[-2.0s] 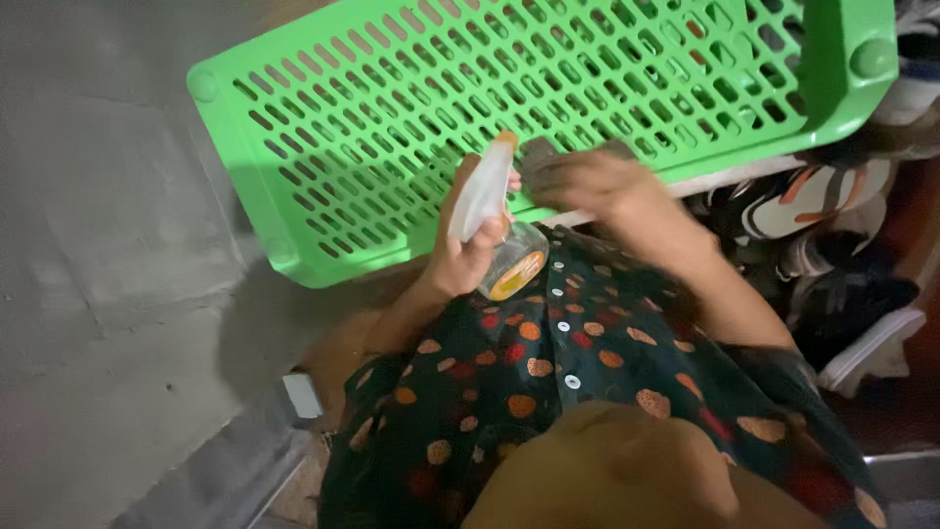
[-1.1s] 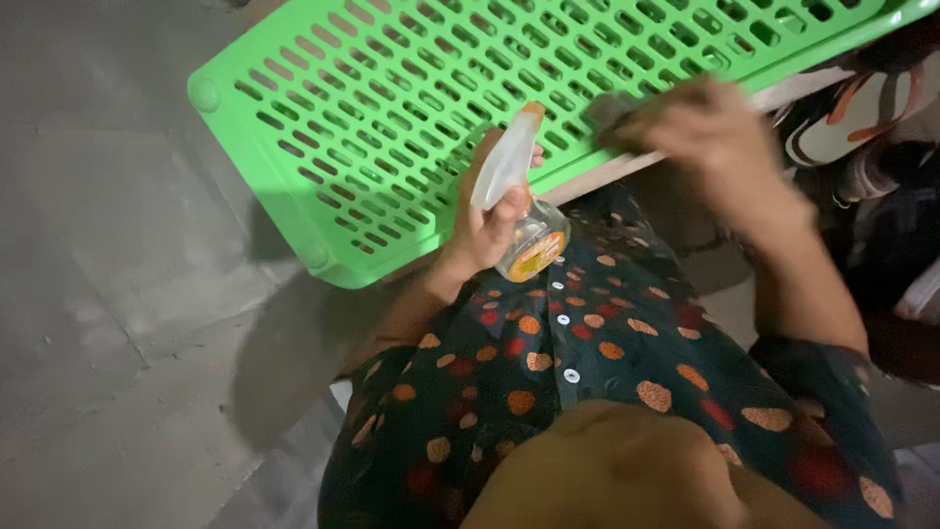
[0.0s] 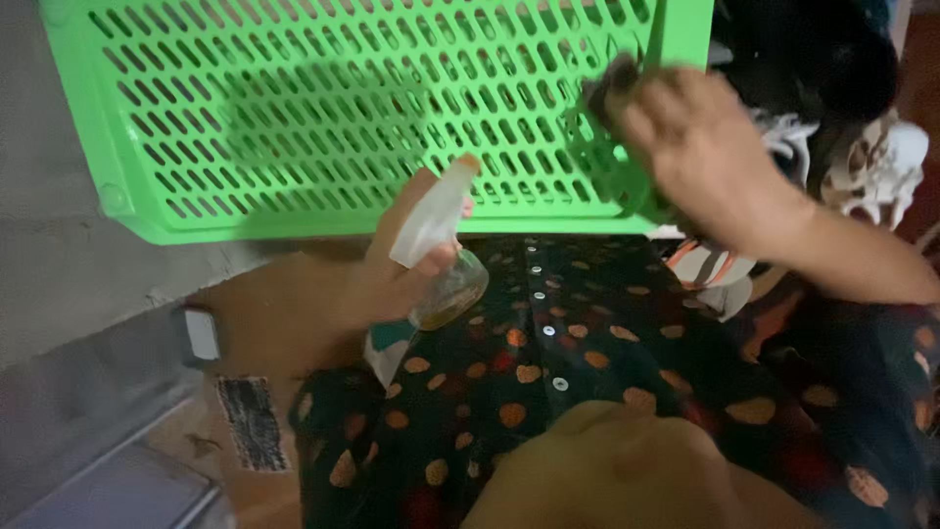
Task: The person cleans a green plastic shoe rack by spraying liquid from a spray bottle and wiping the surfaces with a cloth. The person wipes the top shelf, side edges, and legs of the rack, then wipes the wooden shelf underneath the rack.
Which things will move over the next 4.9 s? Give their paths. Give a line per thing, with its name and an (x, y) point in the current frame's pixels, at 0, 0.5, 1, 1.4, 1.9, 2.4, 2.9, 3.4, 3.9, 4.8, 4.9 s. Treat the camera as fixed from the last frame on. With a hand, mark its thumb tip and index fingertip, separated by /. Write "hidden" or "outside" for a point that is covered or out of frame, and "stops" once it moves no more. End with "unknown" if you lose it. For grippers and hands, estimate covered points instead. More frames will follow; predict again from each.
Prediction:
clear spray bottle with orange nozzle: (442, 254) (509, 177) (497, 119) (480, 107) (482, 109) (488, 114) (491, 113) (486, 116) (493, 100) (476, 133) (475, 131)
gray-brown cleaning cloth: (623, 96) (674, 112) outside (639, 121) (606, 142) outside (640, 74) (615, 127) (599, 103) (603, 123) (601, 126)
left hand: (441, 256)/(454, 201) (545, 152)/(553, 104) (548, 88)/(552, 61) (523, 76)/(542, 33) (526, 80)/(536, 47) (535, 92)/(539, 71) (540, 93)/(543, 74) (534, 89)/(546, 51) (548, 79)/(545, 55) (512, 72)/(523, 72) (518, 79)/(538, 62)
right hand: (650, 121)/(615, 94) (748, 104)/(698, 85) (701, 1)/outside (678, 104)/(604, 128) (640, 143)/(595, 159) outside (618, 146)/(602, 147) (665, 113)/(619, 134) (607, 172)/(583, 123) (663, 140)/(617, 141) (671, 141)/(614, 143)

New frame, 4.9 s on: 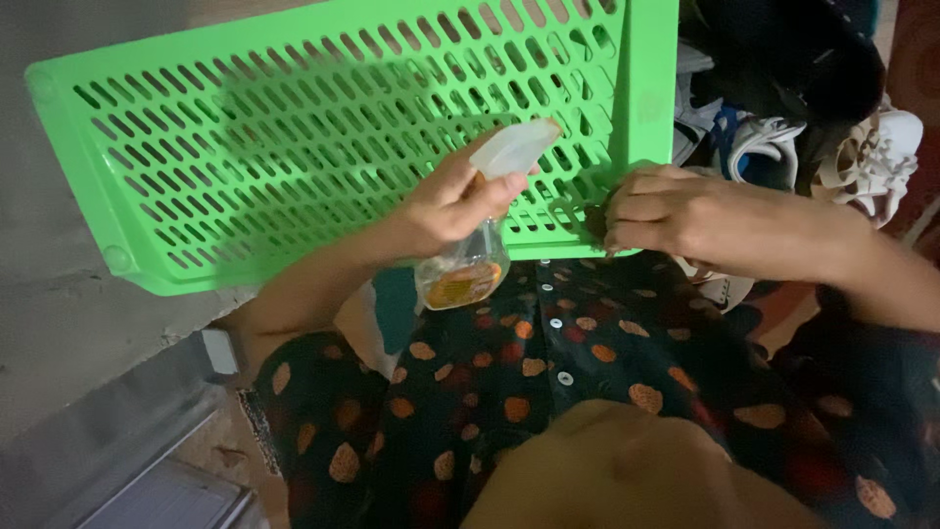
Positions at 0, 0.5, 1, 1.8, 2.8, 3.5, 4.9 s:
clear spray bottle with orange nozzle: (479, 223) (483, 241) (481, 239) (486, 223) (475, 248) (416, 256) (354, 255)
gray-brown cleaning cloth: (607, 216) (630, 85) (676, 189) (659, 185) (647, 180) (601, 179) (505, 170)
left hand: (524, 181)/(544, 153) (519, 205)/(541, 167) (515, 205)/(540, 178) (516, 193)/(539, 160) (495, 254)/(506, 201) (413, 261)/(407, 194) (359, 264)/(349, 202)
right hand: (678, 237)/(620, 236) (652, 66)/(612, 51) (640, 254)/(595, 263) (649, 230)/(585, 239) (616, 219)/(628, 178) (558, 225)/(561, 174) (518, 208)/(490, 176)

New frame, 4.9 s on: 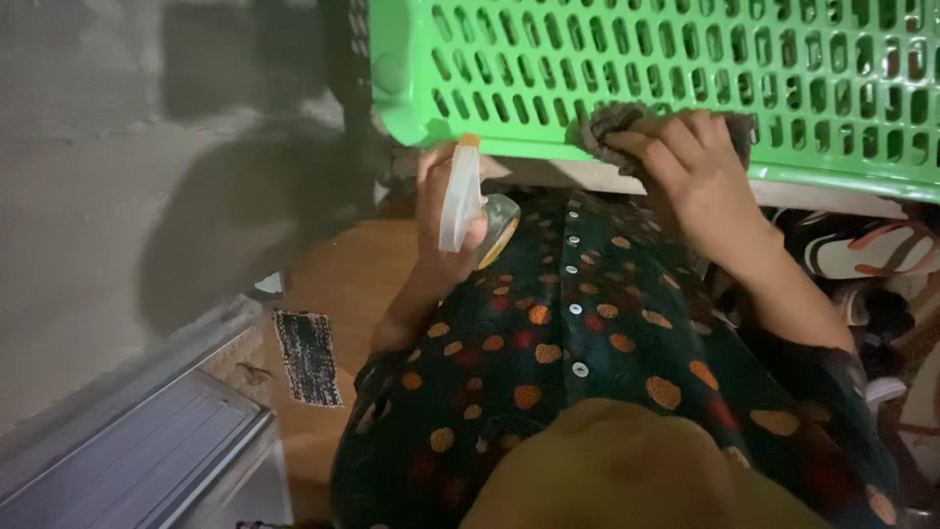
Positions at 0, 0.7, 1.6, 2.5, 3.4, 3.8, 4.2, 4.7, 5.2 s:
clear spray bottle with orange nozzle: (476, 212) (492, 222) (506, 210) (505, 177) (489, 165) (493, 165) (485, 165) (505, 167) (509, 165)
gray-brown cleaning cloth: (643, 132) (599, 152) (637, 136) (592, 134) (608, 128) (616, 136) (624, 143) (546, 134) (594, 137)
left hand: (483, 221)/(473, 157) (496, 234)/(485, 131) (494, 227)/(491, 113) (516, 173)/(508, 145) (501, 162)/(487, 129) (504, 167)/(492, 130) (499, 163)/(487, 131) (515, 172)/(507, 138) (521, 165)/(512, 133)
right hand: (649, 175)/(627, 138) (622, 184)/(575, 156) (636, 179)/(620, 140) (614, 140)/(588, 132) (641, 131)/(625, 112) (527, 132)/(512, 109) (631, 140)/(629, 123) (562, 135)/(552, 112) (613, 151)/(600, 115)

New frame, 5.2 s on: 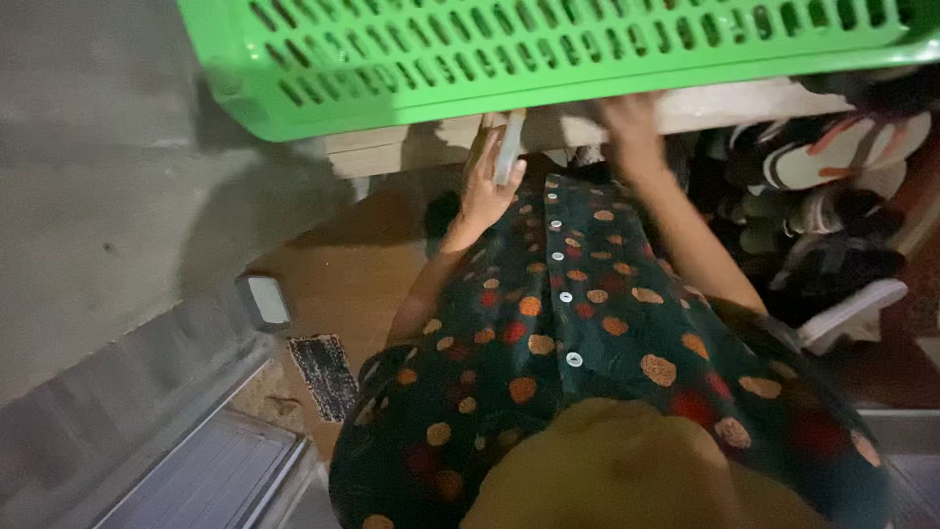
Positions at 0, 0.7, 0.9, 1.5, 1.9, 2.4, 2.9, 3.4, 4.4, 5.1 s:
clear spray bottle with orange nozzle: (508, 159) (547, 159) (544, 157) (539, 154) (534, 155) (541, 147) (541, 137) (505, 149) (469, 151) (476, 140)
gray-brown cleaning cloth: (590, 113) (584, 116) (630, 109) (666, 109) (658, 109) (649, 97) (617, 59) (588, 54) (559, 64) (558, 67)
left hand: (520, 157)/(506, 125) (560, 165)/(552, 129) (560, 160)/(551, 131) (552, 159)/(544, 126) (544, 156)/(539, 121) (555, 148)/(549, 108) (550, 135)/(544, 97) (516, 143)/(498, 115) (481, 146)/(468, 117) (487, 141)/(480, 111)
right hand: (613, 124)/(594, 90) (609, 121)/(600, 99) (635, 111)/(624, 94) (666, 130)/(662, 101) (664, 107)/(665, 82) (660, 106)/(662, 78) (631, 71)/(622, 41) (601, 65)/(592, 37) (592, 71)/(573, 43) (572, 66)/(566, 45)

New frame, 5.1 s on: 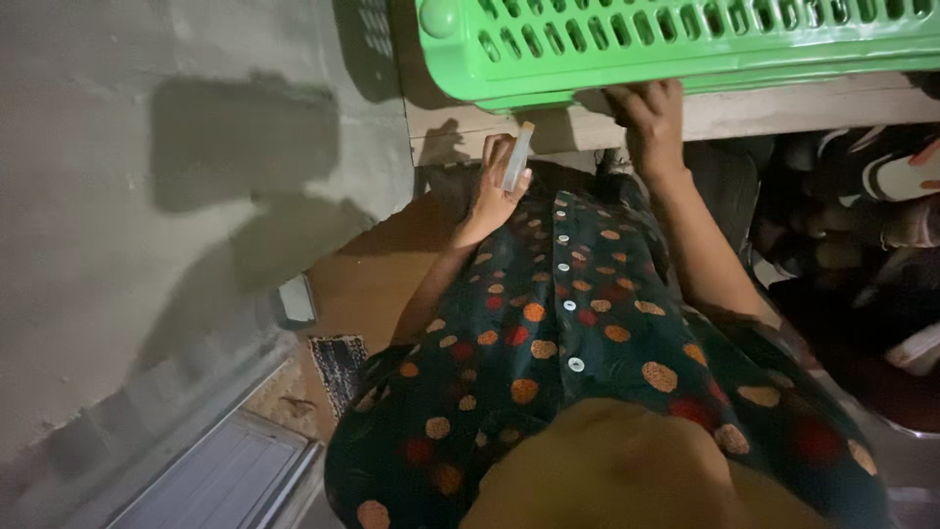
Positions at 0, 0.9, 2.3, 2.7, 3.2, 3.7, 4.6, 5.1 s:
clear spray bottle with orange nozzle: (517, 168) (504, 150) (485, 153) (495, 155) (506, 147) (517, 142) (532, 153) (565, 155)
gray-brown cleaning cloth: (602, 101) (610, 79) (581, 117) (544, 132) (571, 107) (611, 94) (621, 95) (627, 85)
green plastic shoe rack: (676, 26) (676, 26) (676, 26) (676, 26) (676, 26) (676, 26) (676, 26) (555, 4)
left hand: (528, 169)/(523, 140) (516, 150)/(513, 124) (500, 152)/(488, 118) (508, 157)/(497, 119) (520, 150)/(508, 119) (528, 146)/(520, 122) (546, 158)/(538, 130) (579, 156)/(570, 127)
right hand: (616, 101)/(612, 82) (618, 68)/(609, 48) (583, 91)/(582, 78) (541, 119)/(538, 94) (559, 102)/(550, 74) (614, 75)/(612, 44) (626, 119)/(628, 89) (629, 86)/(626, 58)

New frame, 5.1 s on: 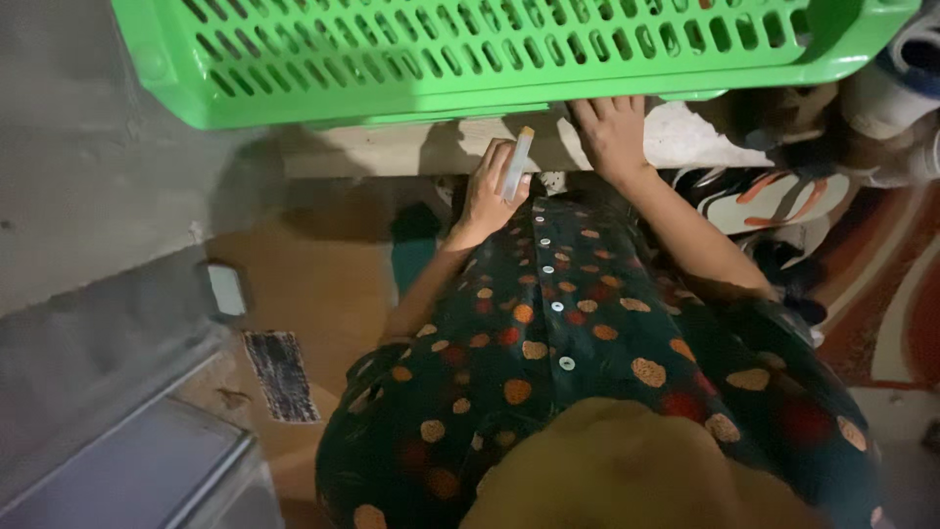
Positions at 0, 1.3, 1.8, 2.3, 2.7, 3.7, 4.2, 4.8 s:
clear spray bottle with orange nozzle: (514, 173) (423, 114) (394, 93) (385, 81) (370, 133) (375, 127) (380, 127) (308, 140)
gray-brown cleaning cloth: (571, 113) (529, 54) (491, 110) (492, 131) (488, 133) (494, 127) (508, 115) (406, 89)
green plastic shoe rack: (507, 37) outside outside outside outside outside outside outside
left hand: (526, 175)/(519, 148) (431, 109)/(438, 80) (404, 88)/(414, 59) (392, 78)/(409, 39) (382, 134)/(398, 101) (390, 133)/(381, 102) (394, 132)/(381, 100) (327, 132)/(309, 115)
right hand: (573, 115)/(570, 89) (507, 76)/(491, 34) (495, 130)/(477, 98) (491, 149)/(479, 120) (491, 147)/(478, 123) (506, 147)/(499, 127) (522, 147)/(514, 118) (411, 94)/(382, 61)

